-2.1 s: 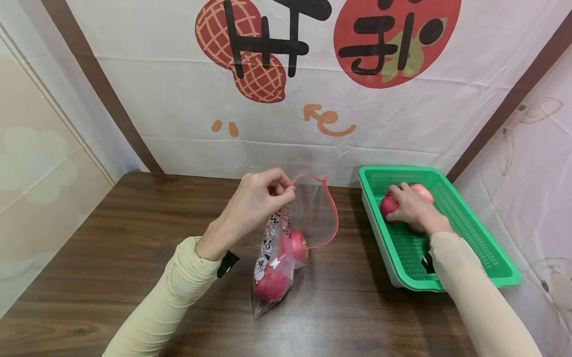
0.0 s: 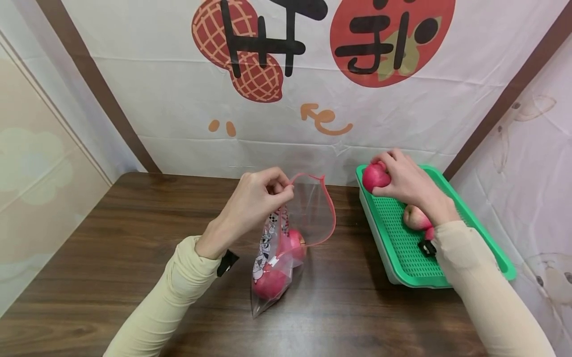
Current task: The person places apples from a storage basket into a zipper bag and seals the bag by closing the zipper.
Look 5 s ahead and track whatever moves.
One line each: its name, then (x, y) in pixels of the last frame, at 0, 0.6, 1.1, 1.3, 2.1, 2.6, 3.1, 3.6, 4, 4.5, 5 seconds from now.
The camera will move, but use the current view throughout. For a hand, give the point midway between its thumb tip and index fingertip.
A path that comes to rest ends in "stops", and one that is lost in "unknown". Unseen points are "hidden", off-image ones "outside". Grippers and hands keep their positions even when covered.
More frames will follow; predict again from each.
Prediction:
deep red apple: (377, 178) (356, 173) (343, 173) (336, 175) (318, 185) (310, 189) (305, 193) (302, 191) (301, 190) (298, 190) (297, 243)
left hand: (277, 192) (279, 192) (277, 193) (277, 192) (278, 192) (276, 188) (275, 187) (274, 186) (273, 187) (272, 186) (266, 182)
right hand: (362, 177) (341, 174) (329, 175) (323, 177) (304, 186) (294, 193) (288, 195) (283, 194) (281, 192) (278, 189) (287, 183)

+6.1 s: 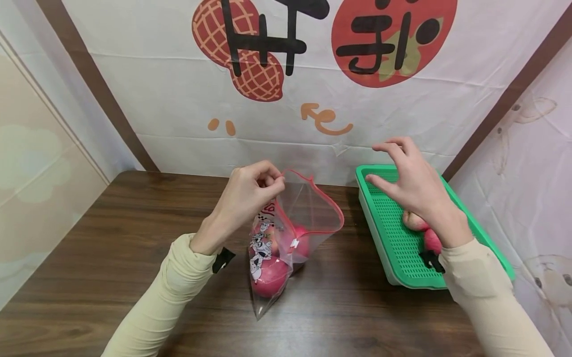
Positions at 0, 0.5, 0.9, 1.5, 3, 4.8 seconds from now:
right hand: (360, 164) (375, 163) (383, 164) (392, 171) (392, 193) (398, 209)

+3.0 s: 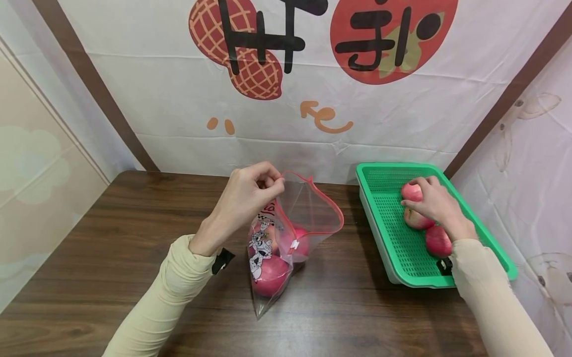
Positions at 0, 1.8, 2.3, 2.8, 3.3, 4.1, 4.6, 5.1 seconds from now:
red and yellow apple: (418, 216) (417, 217) (416, 216) (418, 213) (418, 203) (402, 180) (387, 173) (363, 169)
right hand: (393, 192) (399, 207) (397, 208) (397, 205) (400, 193) (383, 176) (367, 170) (345, 168)

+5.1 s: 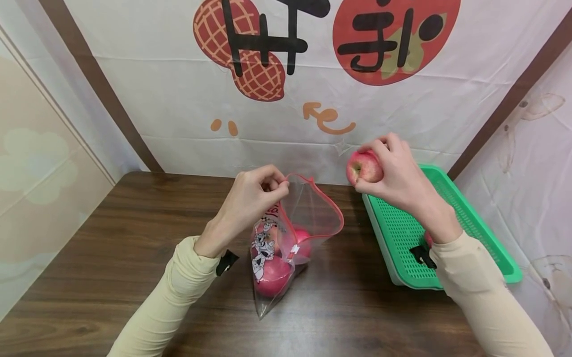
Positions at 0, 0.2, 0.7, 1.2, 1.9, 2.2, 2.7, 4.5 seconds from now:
red and yellow apple: (365, 170) (355, 171) (325, 183) (310, 197) (303, 204) (314, 227) stops
right hand: (347, 169) (337, 170) (307, 183) (288, 197) (282, 198) (288, 195) (309, 186) (355, 174)

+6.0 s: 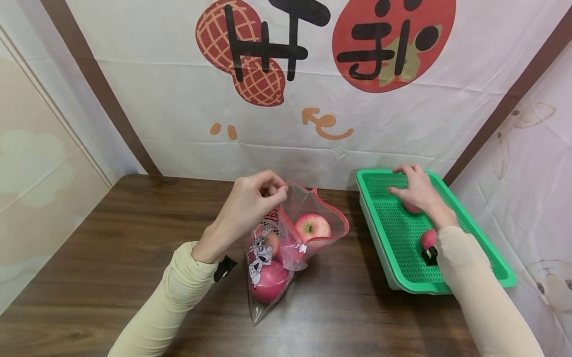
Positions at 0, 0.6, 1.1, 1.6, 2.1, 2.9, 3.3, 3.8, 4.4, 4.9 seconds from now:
pinkish red apple: (412, 204) (412, 204) (413, 200) (411, 198) (410, 198) (415, 200) (417, 199) (414, 189) (407, 180) (403, 171)
right hand: (380, 180) (386, 186) (391, 190) (391, 193) (395, 195) (398, 197) (399, 196) (397, 187) (391, 178) (387, 168)

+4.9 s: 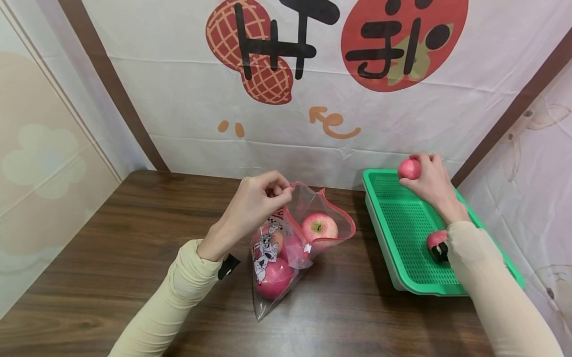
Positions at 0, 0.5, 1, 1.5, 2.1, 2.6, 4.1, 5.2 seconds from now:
pinkish red apple: (411, 171) (401, 161) (389, 155) (374, 154) (350, 163) (332, 176) (289, 251) (289, 251)
right hand: (395, 169) (385, 160) (373, 154) (359, 153) (335, 164) (317, 177) (286, 223) (360, 186)

